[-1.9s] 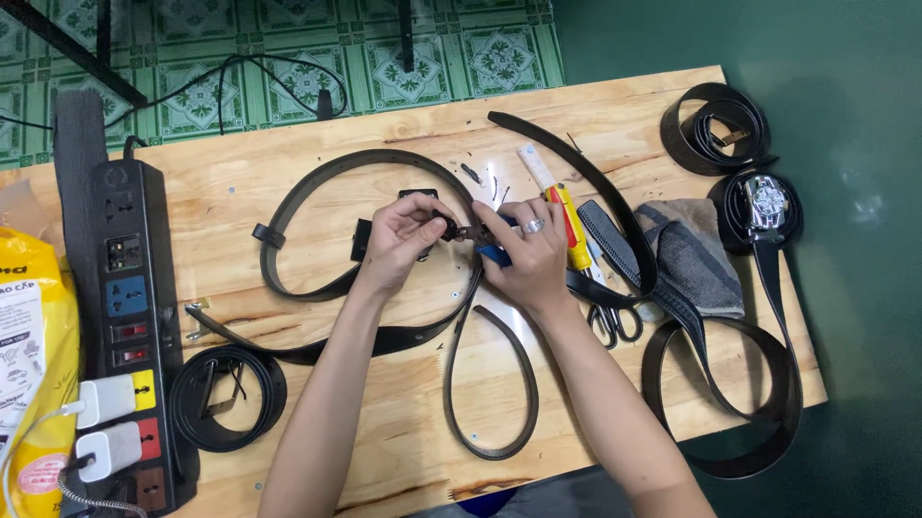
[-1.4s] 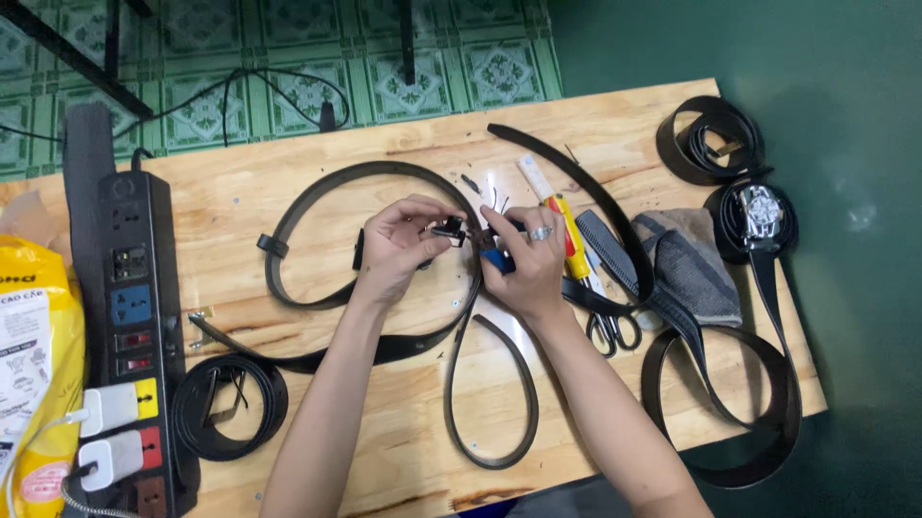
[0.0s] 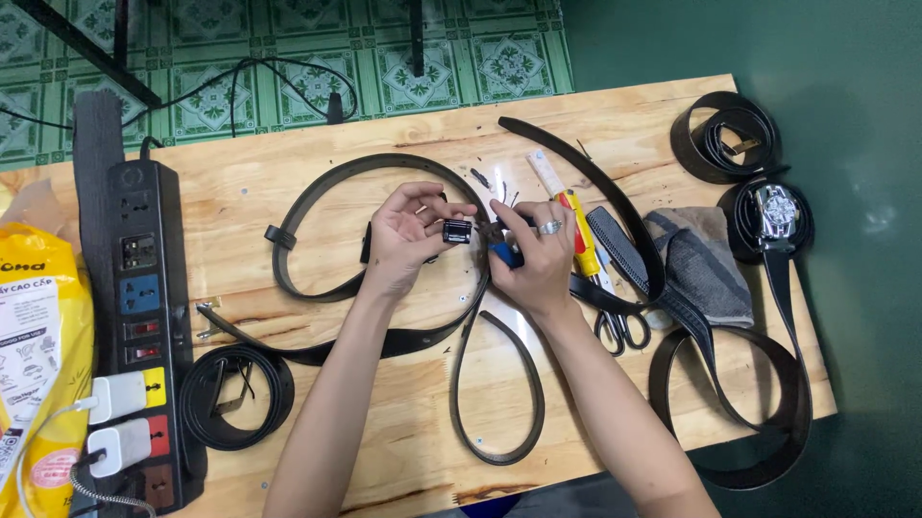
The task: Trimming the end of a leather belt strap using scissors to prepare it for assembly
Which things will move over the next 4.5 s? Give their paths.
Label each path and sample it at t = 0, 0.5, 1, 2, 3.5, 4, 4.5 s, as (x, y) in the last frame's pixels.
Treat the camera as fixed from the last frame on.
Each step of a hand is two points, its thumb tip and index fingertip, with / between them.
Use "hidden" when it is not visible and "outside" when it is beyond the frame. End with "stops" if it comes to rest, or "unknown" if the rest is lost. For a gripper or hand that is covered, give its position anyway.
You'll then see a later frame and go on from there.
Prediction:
blue-handled cutting pliers: (503, 248) (503, 249) (509, 250) (508, 252) hidden hidden (617, 274)
small black metal buckle clamp: (457, 230) (457, 235) (446, 219) (442, 212) (453, 246) (446, 241) (434, 248)
left hand: (464, 241)/(441, 187) (464, 240)/(441, 185) (455, 231)/(439, 190) (431, 211)/(441, 196) (462, 243)/(463, 236) (461, 237)/(460, 228) (475, 243)/(468, 259)
right hand: (497, 235)/(492, 202) (499, 233)/(489, 205) (506, 239)/(497, 206) (501, 238)/(498, 209) (595, 200)/(602, 199) (593, 208)/(606, 198) (522, 338)/(527, 331)

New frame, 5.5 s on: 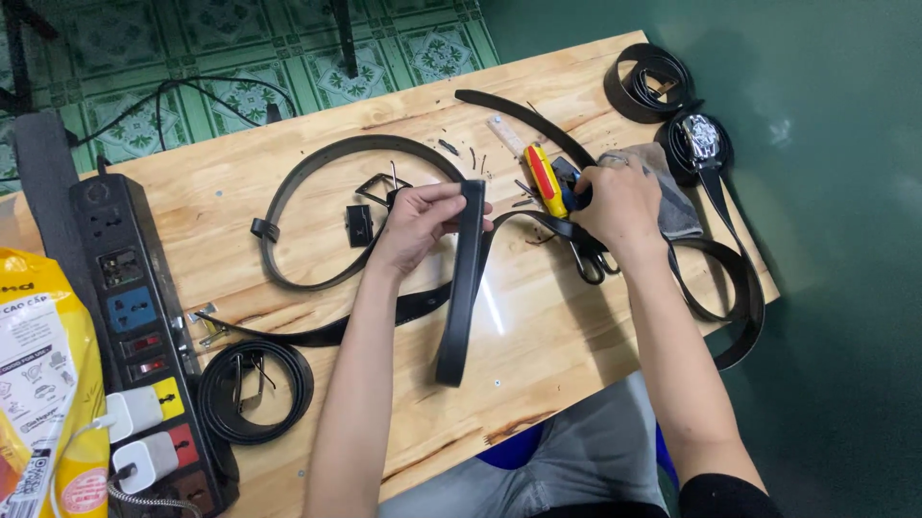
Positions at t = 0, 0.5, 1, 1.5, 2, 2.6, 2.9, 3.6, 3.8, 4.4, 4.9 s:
blue-handled cutting pliers: (571, 181) (519, 157) (509, 170) (514, 163) (515, 168) (500, 165) (506, 173) (502, 177) (503, 175) (496, 181) (494, 177)
black leather belt strap without buckle: (461, 295) (466, 288) (464, 304) (457, 273) (515, 270) (494, 253) (485, 263) stops
left hand: (469, 201)/(482, 186) (482, 194)/(482, 185) (462, 190)/(464, 177) (475, 206)/(462, 172) (487, 222)/(466, 179) (464, 172)/(455, 163) (462, 175)/(463, 163) (454, 176)/(458, 163) (453, 175)/(457, 159) (455, 173)/(462, 164) (462, 177)/(461, 160)
right hand: (577, 215)/(580, 194) (525, 180)/(517, 147) (510, 191)/(508, 154) (487, 187)/(485, 153) (477, 190)/(485, 160) (487, 175)/(497, 132) (490, 187)/(499, 144) (481, 183)/(494, 154) (484, 180)/(495, 153) (478, 184)/(485, 160) (485, 180)/(489, 149)

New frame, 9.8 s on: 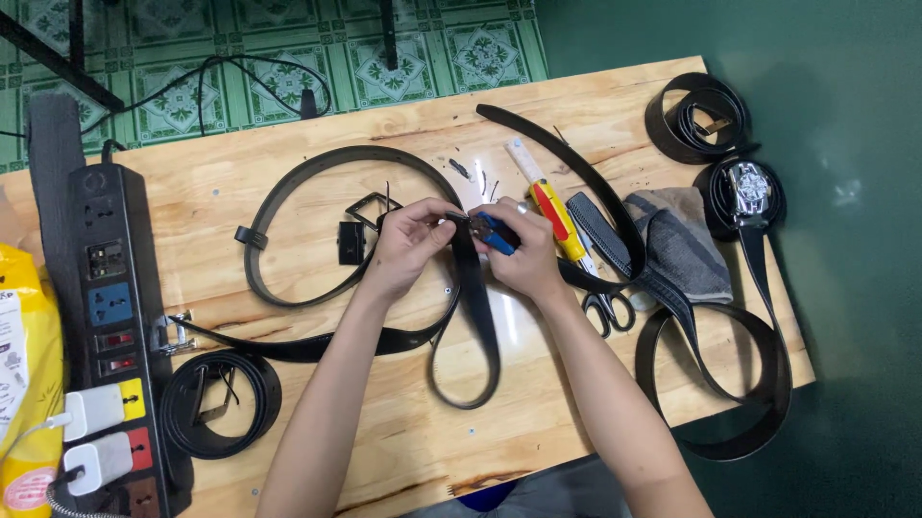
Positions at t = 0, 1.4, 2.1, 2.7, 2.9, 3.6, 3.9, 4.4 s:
black leather belt strap without buckle: (477, 307) (488, 307) (516, 296) (511, 297) (510, 300) (508, 290) stops
left hand: (454, 221)/(461, 208) (461, 228)/(433, 214) (472, 246)/(461, 220) (471, 240)/(456, 219) (472, 241)/(459, 219) (462, 226)/(453, 210) stops
right hand: (479, 233)/(471, 218) (465, 242)/(477, 215) (468, 236)/(478, 224) (479, 228)/(480, 193) (479, 230)/(479, 195) (477, 229)/(478, 193) (479, 220)/(483, 189) (471, 231)/(474, 196)

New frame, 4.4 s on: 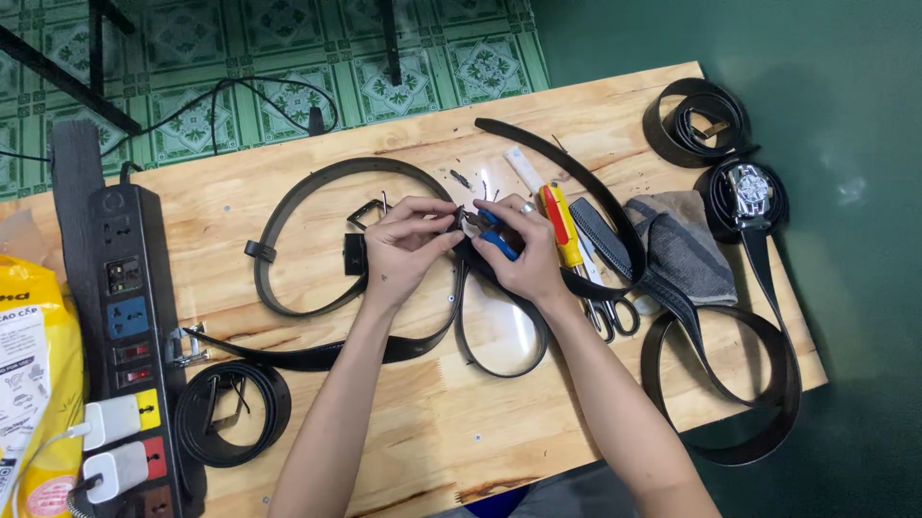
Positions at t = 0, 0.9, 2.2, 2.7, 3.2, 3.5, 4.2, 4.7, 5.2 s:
black leather belt strap without buckle: (509, 294) (496, 263) (502, 268) (505, 270) (504, 270) (504, 272) (493, 308) (470, 320) (479, 318)
left hand: (464, 235)/(452, 217) (449, 232)/(456, 227) (449, 241)/(467, 234) (463, 247)/(474, 240) (460, 245)/(471, 239) (457, 249)/(472, 243) (460, 225)/(459, 223) (463, 227)/(474, 227) (474, 237)/(465, 246)
right hand: (471, 238)/(473, 204) (483, 235)/(478, 209) (481, 247)/(468, 224) (485, 246)/(470, 226) (487, 249)/(470, 233) (484, 250)/(468, 238) (478, 245)/(474, 227) stops

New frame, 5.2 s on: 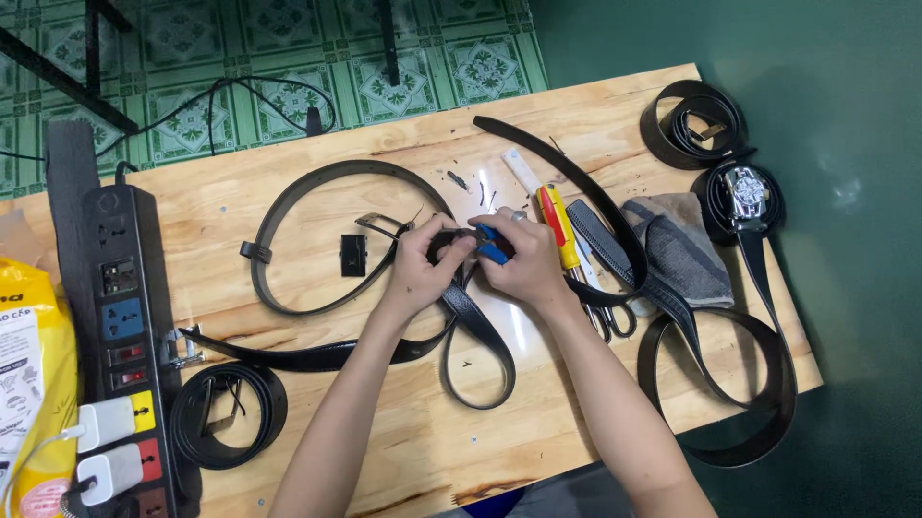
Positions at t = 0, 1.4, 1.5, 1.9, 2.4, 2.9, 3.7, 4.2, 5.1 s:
black leather belt strap without buckle: (475, 319) (481, 295) stops
left hand: (471, 239)/(461, 247) (464, 225)/(457, 217) (458, 225)/(457, 216) (450, 215)/(450, 204) (459, 224)/(455, 215) (461, 230)/(455, 221) (465, 231)/(458, 223) (460, 232)/(450, 220) (462, 231)/(450, 218)
right hand: (480, 244)/(473, 226) (478, 232)/(481, 217) (480, 232)/(481, 212) (485, 230)/(490, 202) (485, 234)/(484, 203) (479, 233)/(478, 205) (481, 246)/(478, 221) (494, 232)/(494, 219) (484, 240)/(478, 212)

